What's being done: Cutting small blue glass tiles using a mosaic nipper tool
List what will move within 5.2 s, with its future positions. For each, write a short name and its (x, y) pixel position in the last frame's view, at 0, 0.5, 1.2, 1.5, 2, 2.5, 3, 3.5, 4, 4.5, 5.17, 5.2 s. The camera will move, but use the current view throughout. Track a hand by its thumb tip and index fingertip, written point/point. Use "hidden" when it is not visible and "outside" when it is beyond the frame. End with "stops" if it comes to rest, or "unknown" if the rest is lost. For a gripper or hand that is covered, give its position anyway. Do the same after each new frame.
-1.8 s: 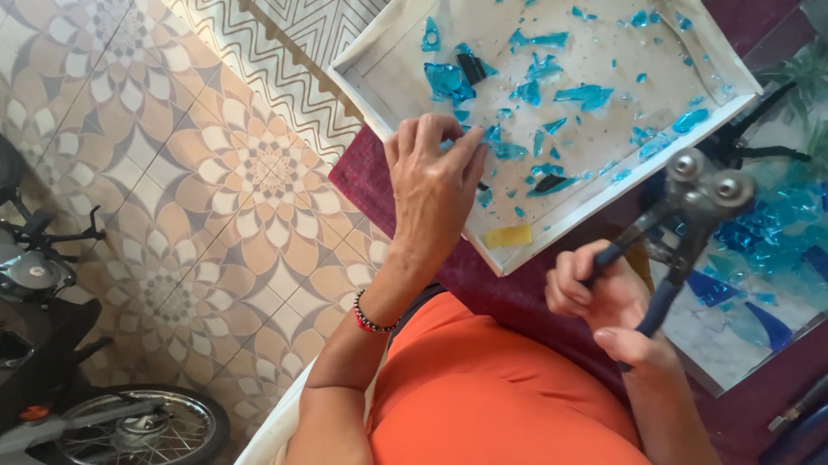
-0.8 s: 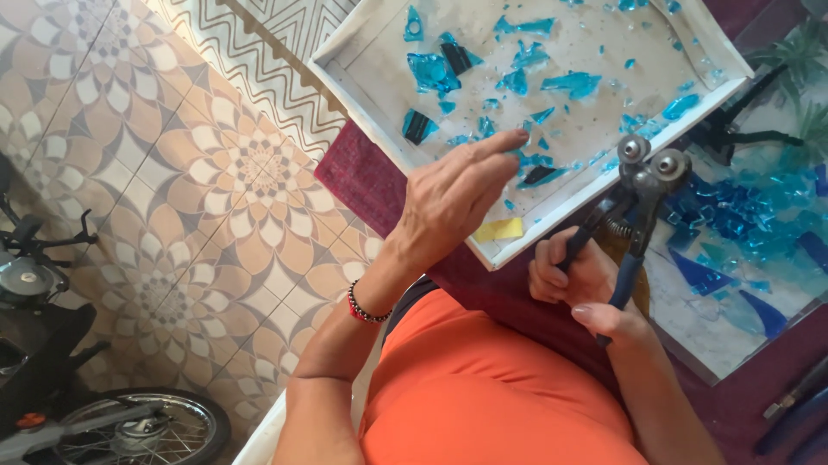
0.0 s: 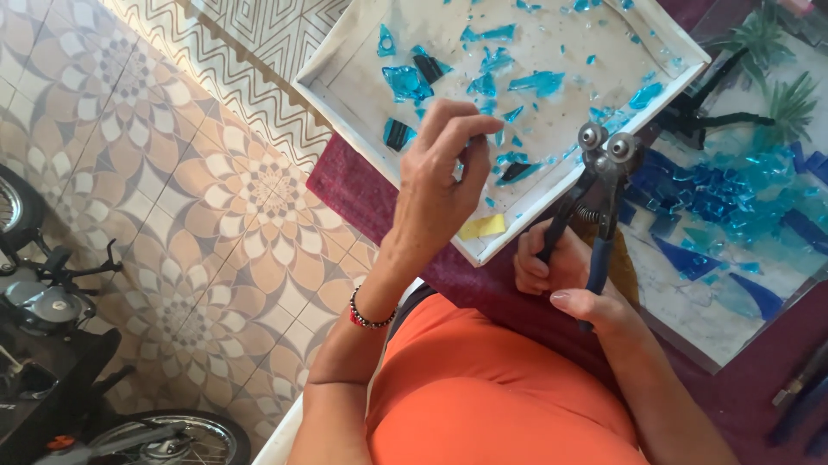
wheeled mosaic nipper with dark blue handles: (595, 200) (591, 199) (547, 226) (535, 227) (535, 224) (529, 225) (524, 225) (526, 216) (587, 198) (597, 194) (572, 203) (570, 203)
long turquoise glass shard: (467, 117) (450, 108) (498, 173) (503, 178) (501, 174) (503, 165) (500, 160) (499, 141) (497, 119) (526, 125) (526, 135) (527, 135)
left hand: (480, 132)/(499, 127) (446, 125)/(454, 86) (491, 151)/(490, 152) (497, 153)/(496, 151) (492, 153)/(496, 150) (471, 109)/(548, 133) (476, 109)/(543, 138) (479, 108)/(544, 129) (512, 127)/(515, 79) (533, 134)/(547, 93) (514, 144)/(516, 121) (515, 144)/(516, 122)
right hand: (554, 293)/(540, 260) (553, 293)/(539, 261) (537, 330)/(516, 281) (529, 331)/(511, 288) (532, 320)/(523, 294) (502, 304)/(500, 300) (498, 294)/(503, 303) (504, 285)/(522, 309) (551, 273)/(550, 260) (551, 270)/(550, 249) (539, 283)/(531, 254) (537, 284)/(529, 256)

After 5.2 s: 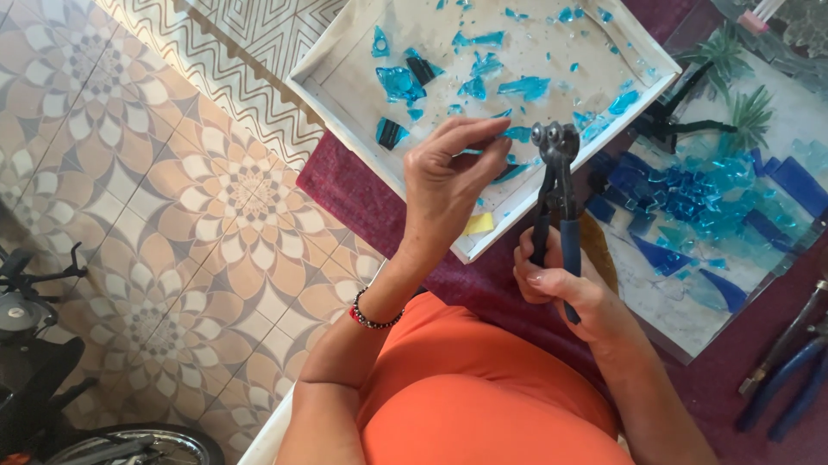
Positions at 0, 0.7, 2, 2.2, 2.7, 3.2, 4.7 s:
wheeled mosaic nipper with dark blue handles: (556, 200) (548, 208) (545, 211) (545, 212) (543, 211) (541, 213) (558, 203)
long turquoise glass shard: (517, 133) (528, 138) (522, 145) (520, 149) (521, 146) (521, 144) (517, 159)
left hand: (507, 141)/(507, 120) (513, 145)/(517, 120) (514, 156)/(520, 147) (522, 162)/(518, 130) (520, 158)/(522, 145) (514, 156)/(519, 151) (521, 168)/(514, 159)
right hand: (526, 278)/(517, 251) (520, 286)/(509, 258) (526, 284)/(515, 271) (530, 290)/(517, 270) (529, 289)/(517, 266) (530, 300)/(509, 268) (545, 290)/(535, 262)

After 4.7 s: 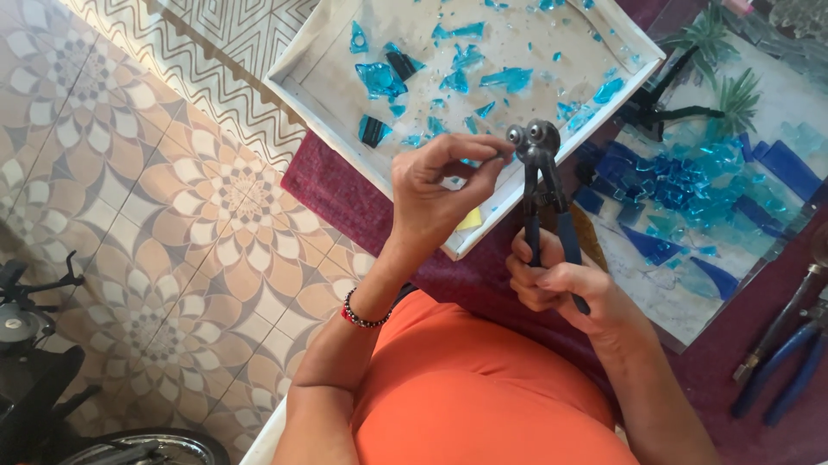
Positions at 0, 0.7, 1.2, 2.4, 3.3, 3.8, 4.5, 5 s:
wheeled mosaic nipper with dark blue handles: (545, 196) (543, 200) (534, 206) (524, 208) (547, 195) (543, 197) (537, 206) (551, 192)
left hand: (505, 163)/(497, 154) (495, 153)/(490, 127) (496, 151)/(497, 129) (491, 151)/(494, 140) (497, 151)/(498, 129) (490, 144)/(500, 130) (538, 150)/(543, 135) (706, 223)/(758, 204)
right hand: (534, 286)/(524, 257) (534, 290)/(521, 258) (526, 297)/(507, 263) (515, 284)/(507, 266) (537, 281)/(522, 254) (536, 287)/(519, 257) (531, 293)/(508, 263) (540, 295)/(525, 270)

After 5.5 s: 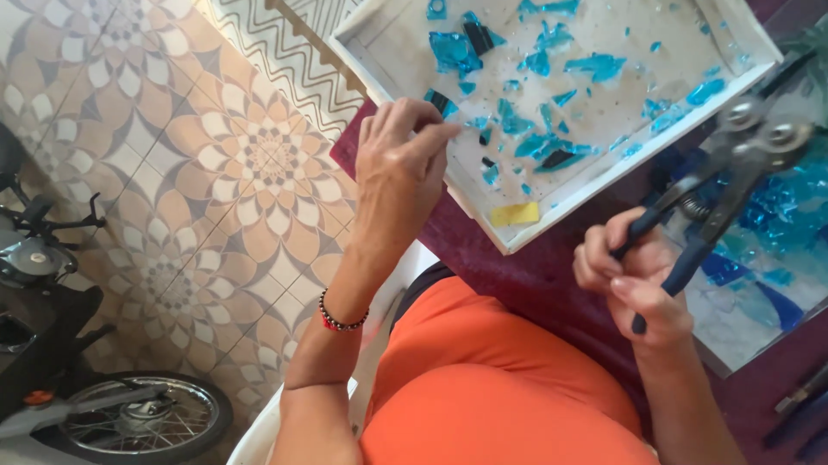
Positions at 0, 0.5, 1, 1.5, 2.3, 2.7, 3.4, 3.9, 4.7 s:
wheeled mosaic nipper with dark blue handles: (709, 194) (720, 229) (708, 230) (705, 224) (682, 207) (596, 217) (579, 211) (574, 209) (568, 218)
small dark teal glass shard: (485, 134) (485, 134) (487, 136) (502, 138) (534, 141) (577, 148) (565, 147) (557, 146) hidden
left hand: (449, 131)/(453, 128) (458, 129)/(480, 117) (488, 145)/(485, 132) (518, 141)/(499, 85) (548, 151)/(553, 112) (563, 164)/(563, 137) (556, 155)/(554, 133) (554, 152)/(551, 131) (543, 107)/(593, 132)
right hand: (615, 283)/(616, 253) (582, 273)/(611, 241) (580, 278)/(606, 245) (579, 278)/(603, 238) (580, 281)/(593, 238) (561, 319)/(542, 263) (557, 314)/(536, 268) (550, 298)/(542, 269) (539, 298)/(531, 276)

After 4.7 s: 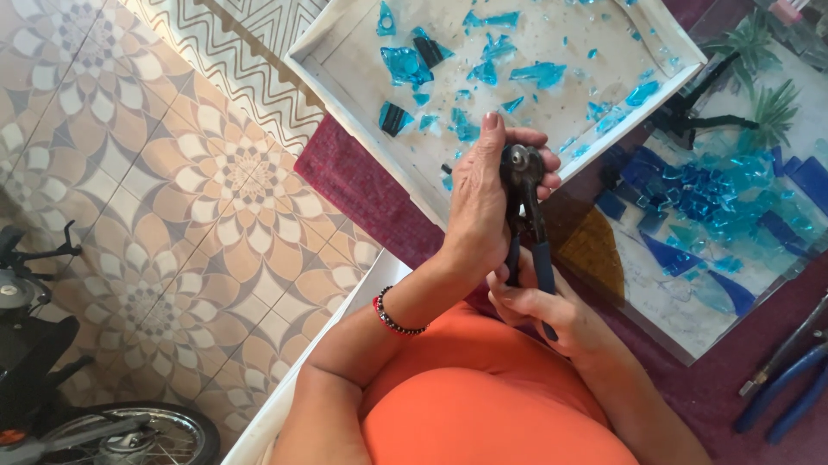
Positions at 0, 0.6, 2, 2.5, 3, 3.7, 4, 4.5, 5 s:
wheeled mosaic nipper with dark blue handles: (527, 220) (528, 217) (556, 194) (597, 182) stops
small dark teal glass shard: hidden hidden (494, 143) (480, 139) (485, 151) (505, 139) (513, 134) (526, 127) (542, 130)
left hand: (492, 115)/(541, 137) (497, 114)/(544, 137) (474, 110)/(526, 98) (517, 152)/(493, 77) (522, 149)/(497, 81) (521, 135)/(525, 120) (528, 135)/(531, 125) (522, 131)/(524, 124) (540, 132)/(534, 129)
right hand: (504, 299)/(495, 277) (499, 299)/(491, 284) (538, 256)/(523, 256) (560, 247)/(567, 262) (554, 247)/(557, 257) (555, 247)/(545, 241) stops

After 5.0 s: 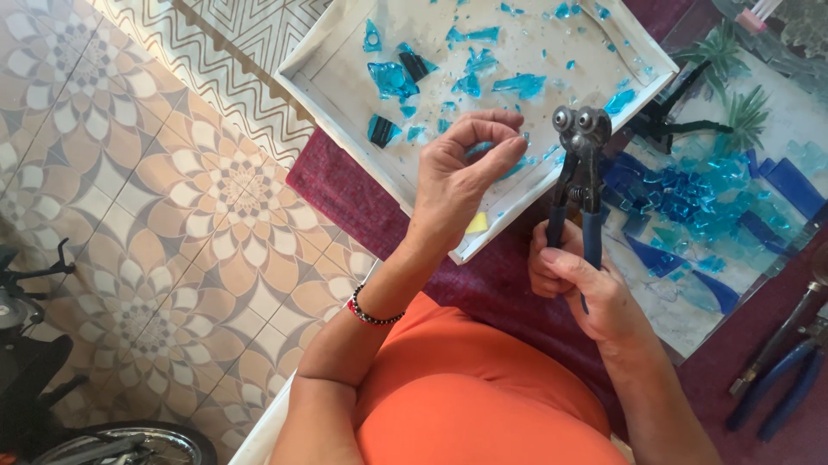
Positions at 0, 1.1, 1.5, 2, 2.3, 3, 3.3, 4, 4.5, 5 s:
wheeled mosaic nipper with dark blue handles: (578, 187) (558, 197) (553, 209) (552, 204) (551, 204) (539, 215) stops
small dark teal glass shard: (524, 137) (519, 139) (520, 144) (519, 142) (519, 141) (507, 155) stops
left hand: (522, 139)/(517, 136) (513, 145)/(518, 126) (513, 147)/(522, 131) (515, 147)/(523, 129) (513, 145)/(523, 128) (504, 154)/(509, 136) stops
right hand: (545, 254)/(537, 242) (538, 270)/(523, 254) (539, 285)/(521, 259) (546, 283)/(530, 264) (547, 289)/(533, 266) (530, 294)/(528, 282) (529, 295)/(529, 288) (525, 294)/(518, 276) (536, 298)/(521, 278) (533, 292)/(525, 279)

